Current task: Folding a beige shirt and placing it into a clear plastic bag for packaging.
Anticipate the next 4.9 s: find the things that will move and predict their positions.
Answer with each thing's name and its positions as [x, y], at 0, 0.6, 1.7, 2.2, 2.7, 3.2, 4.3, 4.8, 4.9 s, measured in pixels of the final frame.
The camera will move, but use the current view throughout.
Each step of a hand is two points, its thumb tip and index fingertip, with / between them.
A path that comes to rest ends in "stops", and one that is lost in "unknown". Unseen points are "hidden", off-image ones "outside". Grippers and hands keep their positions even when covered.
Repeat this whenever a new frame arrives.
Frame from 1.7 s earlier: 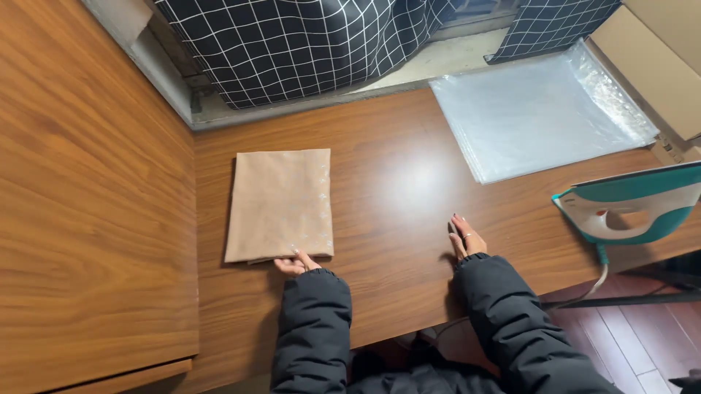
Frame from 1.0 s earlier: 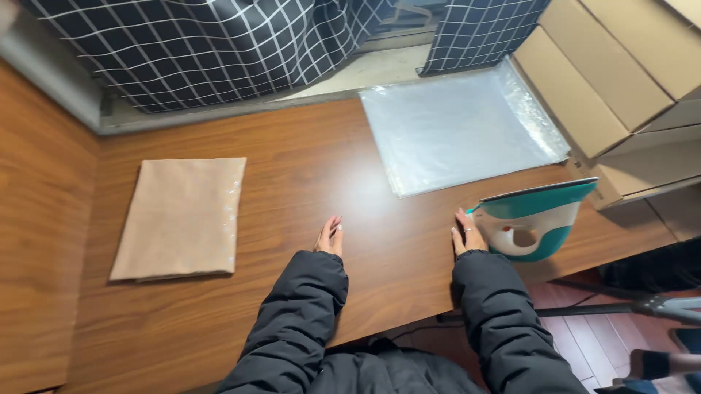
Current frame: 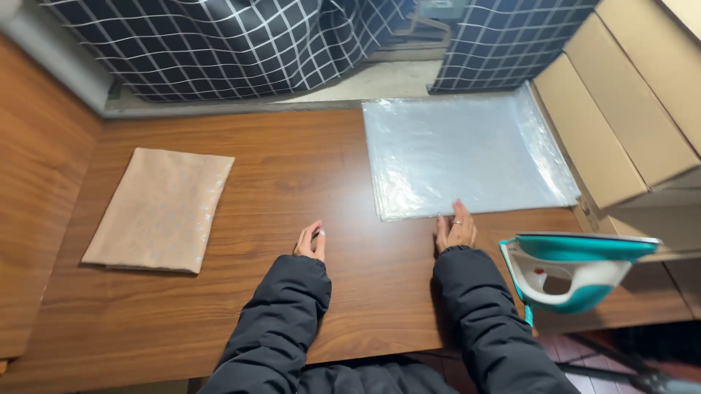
clear plastic zip bag: [464, 155] [473, 154] [357, 190] [359, 189] [441, 151] [387, 156] [338, 184] [399, 188] [397, 184]
left hand: [322, 233]/[320, 222] [317, 236]/[315, 226] [321, 239]/[299, 227] [330, 230]/[298, 219] [355, 142]/[351, 147] [348, 234]/[347, 229] [291, 224]/[282, 208] [304, 192]/[317, 190] [293, 195]/[309, 197]
right hand: [440, 217]/[454, 205] [447, 197]/[456, 204] [374, 222]/[380, 217] [431, 226]/[447, 224] [473, 225]/[488, 229] [352, 224]/[367, 234] [416, 242]/[419, 232] [442, 266]/[447, 265] [431, 261]/[441, 260]

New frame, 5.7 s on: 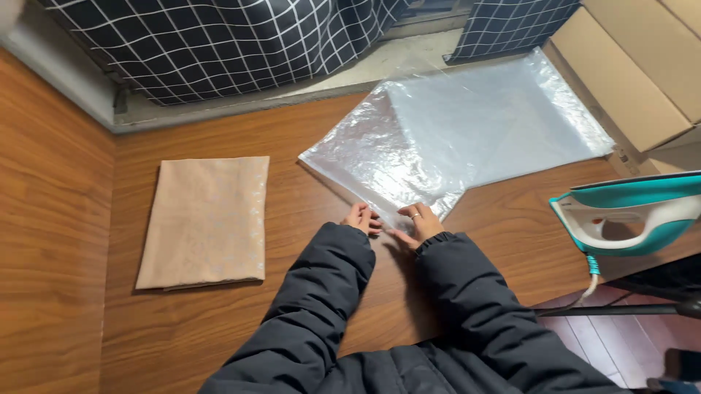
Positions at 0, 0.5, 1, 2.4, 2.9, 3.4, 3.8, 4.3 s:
folded beige shirt: [206, 221] [206, 221] [206, 221] [213, 219] [247, 221] [259, 217] [263, 197] [263, 205]
clear plastic zip bag: [396, 151] [409, 143] [422, 141] [395, 151] [394, 153] [396, 156] [389, 161] [388, 165]
left hand: [370, 210]/[370, 207] [374, 216]/[370, 206] [385, 223]/[388, 202] [278, 209]/[253, 191] [308, 232]/[296, 210] [325, 219]/[310, 197] [286, 202]/[265, 191] [221, 258]/[213, 264]
right hand: [392, 231]/[402, 215] [405, 224]/[407, 225] [409, 220]/[415, 222] [360, 224]/[347, 212] [341, 216]/[326, 191] [353, 226]/[339, 210] [375, 239]/[377, 216] [392, 242]/[391, 242]

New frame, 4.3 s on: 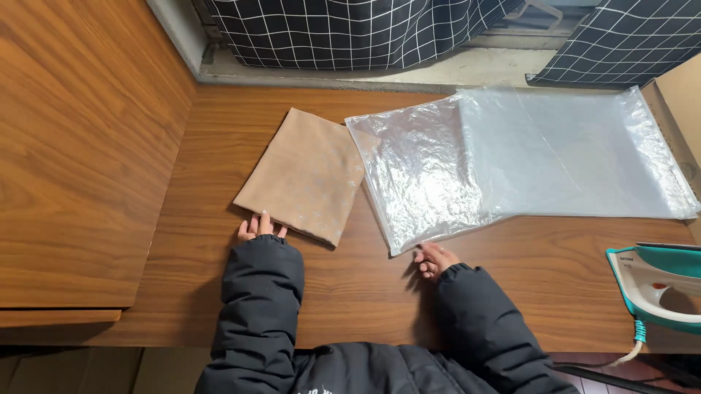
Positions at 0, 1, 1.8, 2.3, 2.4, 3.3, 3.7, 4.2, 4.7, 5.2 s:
folded beige shirt: [308, 176] [336, 190] [354, 192] [358, 191] [361, 191] [358, 196] [387, 231] [394, 252] [387, 259] [389, 281]
clear plastic zip bag: [436, 169] [441, 173] [441, 163] [440, 165] [441, 166] [442, 167] [440, 166] [416, 164] [409, 164] [406, 177]
left hand: [261, 214]/[251, 218] [371, 233]/[374, 239] [391, 228]/[402, 232] [379, 229]/[389, 229] [386, 227]/[397, 228] [374, 155]/[362, 164] [353, 163]/[346, 159] [332, 208]/[330, 206] [320, 214]/[319, 211] [313, 245]/[313, 249]
right hand: [421, 246]/[419, 246] [410, 244]/[415, 262] [423, 236]/[421, 248] [406, 237]/[404, 250] [404, 237]/[403, 251] [392, 235]/[399, 237] [418, 255]/[422, 250] [473, 250]/[473, 248] [467, 257]/[467, 258] [469, 278]/[465, 274]

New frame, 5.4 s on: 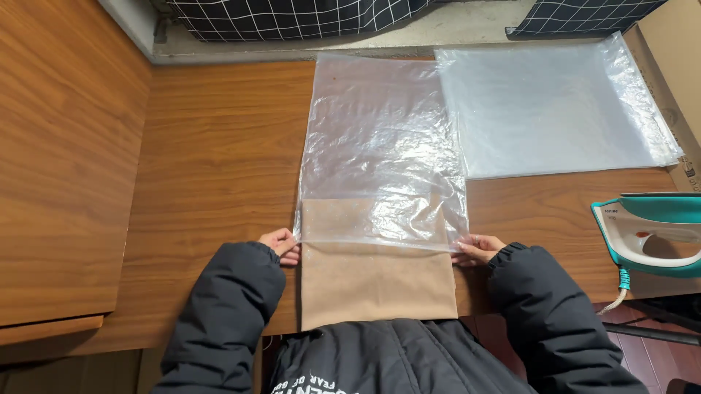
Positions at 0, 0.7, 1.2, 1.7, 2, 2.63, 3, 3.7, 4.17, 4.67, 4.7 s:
folded beige shirt: [378, 260] [380, 224] [384, 220] [393, 217] [391, 207] [383, 164] [368, 178] [368, 178] [361, 185] [371, 154] [373, 151]
clear plastic zip bag: [382, 153] [380, 135] [383, 135] [385, 137] [386, 134] [388, 141] [381, 148] [371, 156] [367, 163] [373, 151] [375, 150]
left hand: [297, 242]/[296, 247] [304, 218]/[305, 211] [318, 229]/[315, 224] [326, 230]/[316, 238] [328, 230]/[317, 238] [324, 227]/[321, 233] [311, 242]/[320, 244] [332, 233]/[328, 223] [364, 241]/[354, 237] [370, 198]/[376, 184] [369, 197]/[375, 181]
right hand: [460, 247]/[454, 247] [463, 219]/[462, 210] [469, 229]/[450, 215] [410, 234]/[412, 238] [410, 217]/[405, 221] [399, 191]/[398, 189] [426, 235]/[428, 232] [448, 239]/[449, 251] [431, 242]/[437, 236] stops

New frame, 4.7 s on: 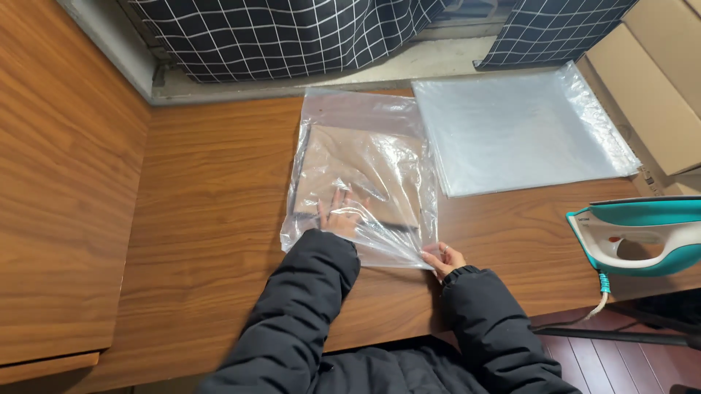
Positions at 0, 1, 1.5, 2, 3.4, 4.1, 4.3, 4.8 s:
folded beige shirt: [360, 176] [285, 193] [294, 172] [297, 125] [291, 150] stops
clear plastic zip bag: [363, 175] [298, 190] [308, 182] [313, 171] [300, 178] [295, 184] stops
left hand: [360, 220]/[365, 205] [296, 240]/[277, 221] [330, 212]/[325, 194] [284, 169]/[279, 168] [392, 269]/[399, 279] [389, 265]/[391, 277] [385, 264]/[388, 275] [380, 264]/[384, 277]
right hand: [424, 257]/[425, 252] [378, 241]/[381, 240] [388, 237]/[390, 237] [391, 240]/[393, 239] [384, 246]/[390, 256] [377, 260]/[390, 278] stops

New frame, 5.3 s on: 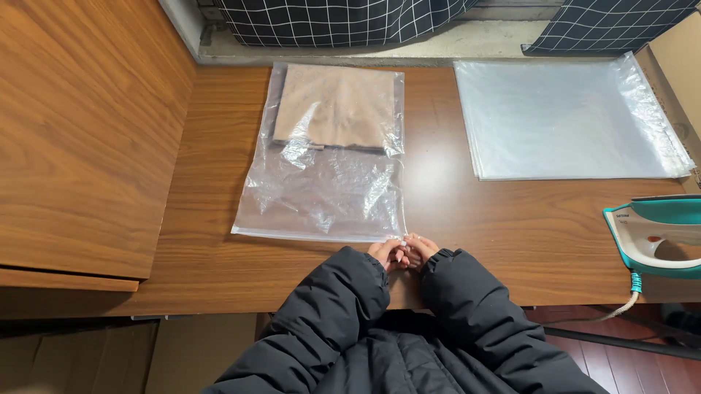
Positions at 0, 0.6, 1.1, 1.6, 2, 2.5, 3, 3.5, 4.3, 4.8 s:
folded beige shirt: [336, 107] [336, 107] [336, 107] [336, 107] [336, 107] [336, 107] [336, 107] [343, 105] [361, 133] [368, 142]
clear plastic zip bag: [328, 151] [328, 151] [329, 152] [329, 153] [338, 158] [351, 156] [352, 160] [344, 164] [365, 192] [370, 205]
left hand: [402, 239]/[407, 250] [403, 243]/[401, 248] [402, 243]/[400, 247] [408, 244]/[405, 252] [369, 240]/[370, 249] [271, 245]/[275, 249] [264, 228]/[267, 229] [272, 192]/[277, 191] [289, 216]/[292, 215] [292, 213]/[295, 213]
right hand: [406, 238]/[407, 248] [407, 238]/[407, 250] [405, 239]/[406, 247] [410, 243]/[413, 253] [421, 238]/[431, 251] [446, 228]/[455, 240] [444, 221]/[438, 220] [424, 190]/[425, 191] [442, 212]/[447, 214] [444, 209]/[452, 209]

